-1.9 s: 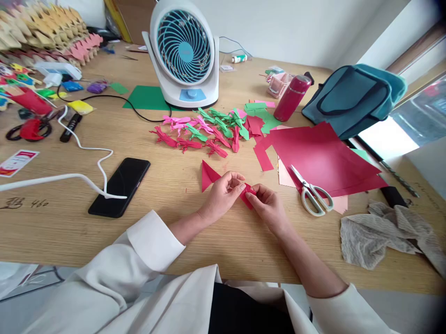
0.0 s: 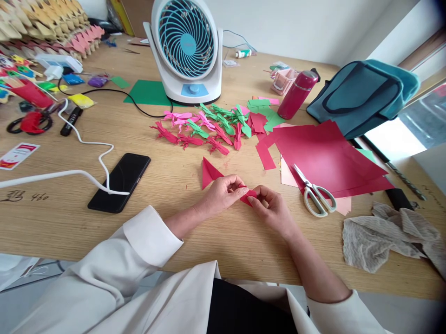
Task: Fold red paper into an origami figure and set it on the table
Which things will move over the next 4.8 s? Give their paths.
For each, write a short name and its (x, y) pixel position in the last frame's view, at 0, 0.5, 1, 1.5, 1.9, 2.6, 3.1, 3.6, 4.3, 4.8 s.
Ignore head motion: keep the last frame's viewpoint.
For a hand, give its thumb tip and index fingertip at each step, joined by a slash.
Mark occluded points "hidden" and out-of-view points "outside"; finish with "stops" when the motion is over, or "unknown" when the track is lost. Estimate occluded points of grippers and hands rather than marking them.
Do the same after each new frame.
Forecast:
small red origami paper figure: (248, 197) (250, 202) (244, 204) (243, 204) (242, 203) (245, 202) (245, 204) (244, 205) stops
left hand: (248, 190)/(243, 192) (243, 198)/(244, 199) (240, 200)/(242, 201) (238, 200)/(238, 202) (234, 202)/(234, 207) (239, 206)/(238, 210) (240, 207)/(239, 212) (241, 208)/(239, 213) (235, 207)/(234, 210) (238, 207)/(235, 209)
right hand: (248, 198)/(251, 203) (256, 198)/(257, 199) (245, 202)/(244, 204) (245, 203)/(241, 204) (245, 205)/(243, 208) (247, 206)/(245, 211) stops

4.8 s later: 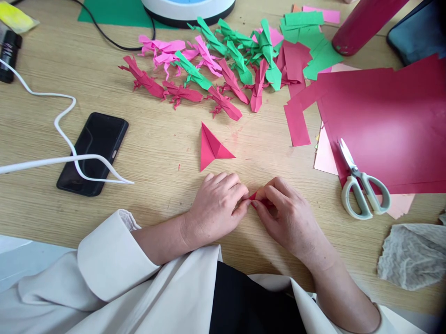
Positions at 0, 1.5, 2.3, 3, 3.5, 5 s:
small red origami paper figure: (252, 198) (257, 201) (257, 202) (257, 208) (260, 207) (268, 198)
left hand: (247, 198)/(243, 200) (241, 212)/(250, 203) (242, 213)/(246, 208) (247, 205)/(245, 204) (251, 201)/(249, 199) (273, 187)/(265, 189)
right hand: (259, 201)/(258, 207) (265, 201)/(262, 207) (267, 200)/(260, 202) (265, 202)/(259, 202) (267, 203)/(259, 204) (266, 197)/(270, 201)

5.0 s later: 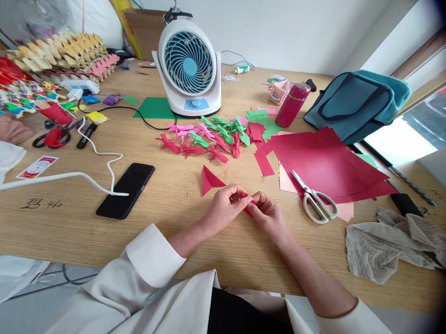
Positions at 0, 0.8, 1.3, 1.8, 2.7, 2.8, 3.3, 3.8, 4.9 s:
small red origami paper figure: (248, 205) (246, 204) (245, 202) (244, 203) (248, 201) (249, 200) (245, 202) (246, 200) (241, 198)
left hand: (250, 198)/(246, 201) (247, 193)/(240, 199) (251, 198)/(241, 201) (249, 196)/(241, 200) (247, 192)/(246, 195) (250, 195)/(247, 195) (246, 195)/(242, 200) (247, 195)/(245, 199) (243, 193)/(240, 197)
right hand: (245, 201)/(251, 208) (244, 203)/(248, 208) (244, 204)/(247, 208) (241, 207)/(246, 210) (248, 201)/(252, 201) (248, 200)/(251, 201) (242, 203)/(247, 204) (244, 200)/(250, 202) (246, 204)/(245, 198)

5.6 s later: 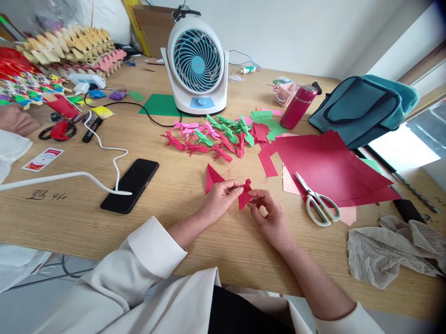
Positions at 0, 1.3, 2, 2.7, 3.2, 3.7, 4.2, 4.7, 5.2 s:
small red origami paper figure: (245, 195) (248, 205) (245, 208) (248, 205) stops
left hand: (245, 189)/(249, 188) (238, 202)/(251, 194) (246, 220)/(250, 206) (244, 216)/(244, 215) (243, 217)/(249, 211) (243, 217)/(252, 207) stops
right hand: (251, 204)/(248, 196) (254, 203)/(250, 205) (252, 209)/(248, 210) (255, 202)/(256, 206) (253, 200)/(252, 203) (254, 199)/(253, 197) (263, 220)/(249, 206) (262, 218)/(249, 205) (260, 218)/(249, 205)

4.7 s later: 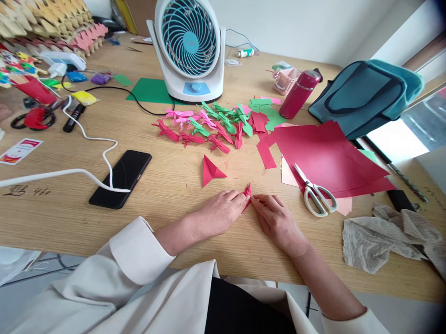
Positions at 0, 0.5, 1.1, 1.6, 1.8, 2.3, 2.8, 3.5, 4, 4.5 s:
left hand: (239, 209)/(249, 198) (239, 210)/(247, 199) (243, 209)/(249, 197) (247, 207)/(253, 195) (247, 207)/(254, 195) (250, 203)/(250, 199) (246, 214)/(250, 197) (245, 199)/(246, 200) (244, 191)/(249, 187) (238, 201)/(248, 198)

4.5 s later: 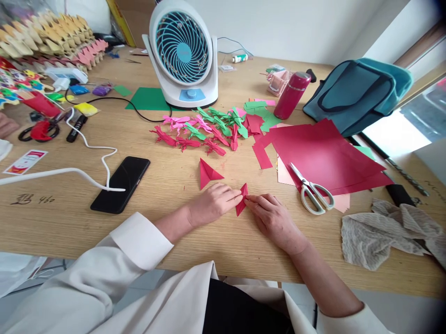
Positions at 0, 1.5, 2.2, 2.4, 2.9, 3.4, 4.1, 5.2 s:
small red origami paper figure: (242, 199) (242, 199) (243, 199) (243, 200) (245, 202) (246, 201) (246, 201) (258, 188)
left hand: (235, 201)/(244, 199) (239, 215)/(243, 195) (239, 217)/(244, 195) (239, 214)/(243, 197) (239, 217)/(245, 202) (240, 217)/(244, 196) (242, 209)/(241, 191) (255, 186)/(253, 183)
right hand: (254, 212)/(241, 202) (252, 211)/(240, 199) (252, 210)/(240, 199) (254, 210)/(242, 200) (254, 213)/(242, 202) (254, 213)/(243, 205) (254, 212)/(242, 205) (258, 187)/(261, 191)

